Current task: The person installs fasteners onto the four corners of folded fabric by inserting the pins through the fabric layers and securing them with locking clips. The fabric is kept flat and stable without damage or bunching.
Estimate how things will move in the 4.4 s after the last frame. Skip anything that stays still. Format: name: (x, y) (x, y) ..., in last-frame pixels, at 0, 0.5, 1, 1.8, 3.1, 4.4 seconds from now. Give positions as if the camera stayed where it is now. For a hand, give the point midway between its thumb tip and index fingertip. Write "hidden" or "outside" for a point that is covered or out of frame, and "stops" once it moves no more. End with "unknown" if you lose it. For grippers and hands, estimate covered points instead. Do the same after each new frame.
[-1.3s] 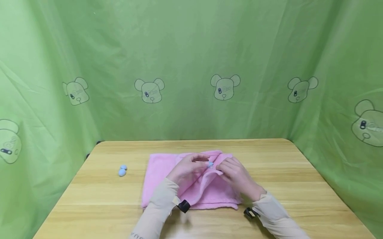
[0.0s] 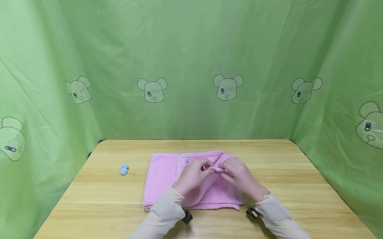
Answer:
small blue fastener pin: hidden (201, 160) (186, 156) stops
small blue fastener pin: hidden (249, 186) (249, 186) (248, 185) (248, 185) (225, 175)
left hand: (223, 168) (205, 155) (188, 154) (196, 150) (237, 200) (220, 162)
right hand: (227, 169) (242, 157) (252, 168) (257, 185) (258, 188) (232, 174)

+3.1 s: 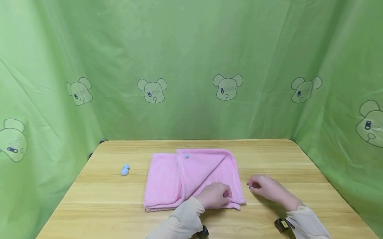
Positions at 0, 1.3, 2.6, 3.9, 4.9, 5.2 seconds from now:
small blue fastener pin: (248, 185) (225, 175) hidden hidden hidden hidden
left hand: (238, 199) (220, 162) (228, 165) (168, 159) (138, 169) (139, 169)
right hand: (258, 188) (233, 174) (230, 159) (229, 167) stops

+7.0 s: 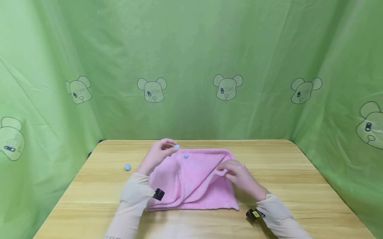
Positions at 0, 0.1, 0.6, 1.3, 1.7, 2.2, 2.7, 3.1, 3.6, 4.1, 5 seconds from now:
blue round locking cap: (177, 147) (186, 148) (206, 156) (212, 161) (213, 161) (213, 163) (213, 162) (213, 163) (214, 166) stops
left hand: (187, 146) (196, 148) (216, 155) (222, 160) (223, 161) (224, 163) (223, 163) (223, 163) (224, 165) (224, 163) (225, 173)

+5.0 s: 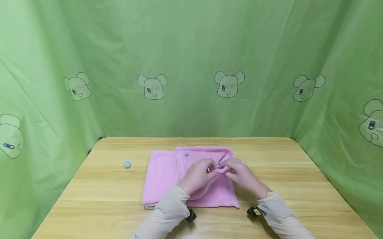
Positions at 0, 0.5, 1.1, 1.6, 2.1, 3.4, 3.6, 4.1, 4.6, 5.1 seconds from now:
pink folded towel: (191, 177) (191, 177) (191, 177) (190, 176) (190, 177) (190, 177) (190, 178) (189, 177) (184, 175) (183, 175)
small blue fastener pin: hidden (216, 167) (196, 153) (191, 156) stops
small blue fastener pin: hidden hidden (249, 182) (249, 182) (248, 183) (248, 184) (248, 184) (248, 180) (245, 166) (226, 176)
left hand: (226, 171) (223, 165) (203, 151) (193, 154) (193, 151) (234, 203) (234, 204) (235, 196) (226, 173) (219, 164)
right hand: (228, 168) (233, 165) (249, 162) (255, 178) (257, 182) (255, 184) (255, 184) (254, 179) (251, 166) (234, 174)

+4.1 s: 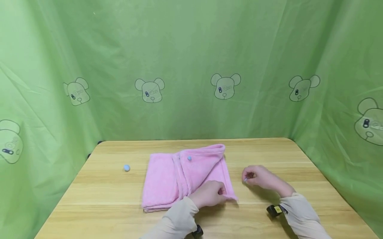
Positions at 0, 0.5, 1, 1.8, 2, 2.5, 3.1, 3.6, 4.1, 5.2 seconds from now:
small blue fastener pin: (246, 181) (243, 166) (224, 176) (214, 177) (213, 176) (215, 173) hidden hidden hidden hidden
left hand: (234, 197) (225, 174) (217, 165) (220, 164) (220, 166) (224, 168) (227, 172) (223, 171) (189, 164) (141, 165)
right hand: (253, 180) (249, 166) (232, 175) (223, 176) (222, 174) (224, 172) (224, 167) (223, 171) (223, 172) (222, 174)

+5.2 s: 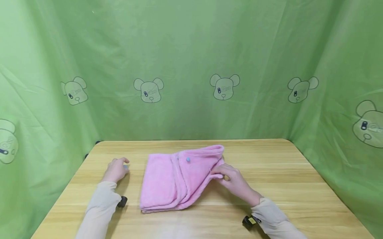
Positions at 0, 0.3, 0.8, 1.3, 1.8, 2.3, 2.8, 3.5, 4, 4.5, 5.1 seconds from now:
blue round locking cap: (126, 167) (126, 168) (126, 166) (140, 154) (167, 147) (195, 157) (207, 165) (208, 167) (209, 168) stops
left hand: (139, 165) (138, 167) (138, 165) (153, 152) (180, 146) (206, 152) (216, 161) (218, 164) (219, 164) (219, 164) (221, 167)

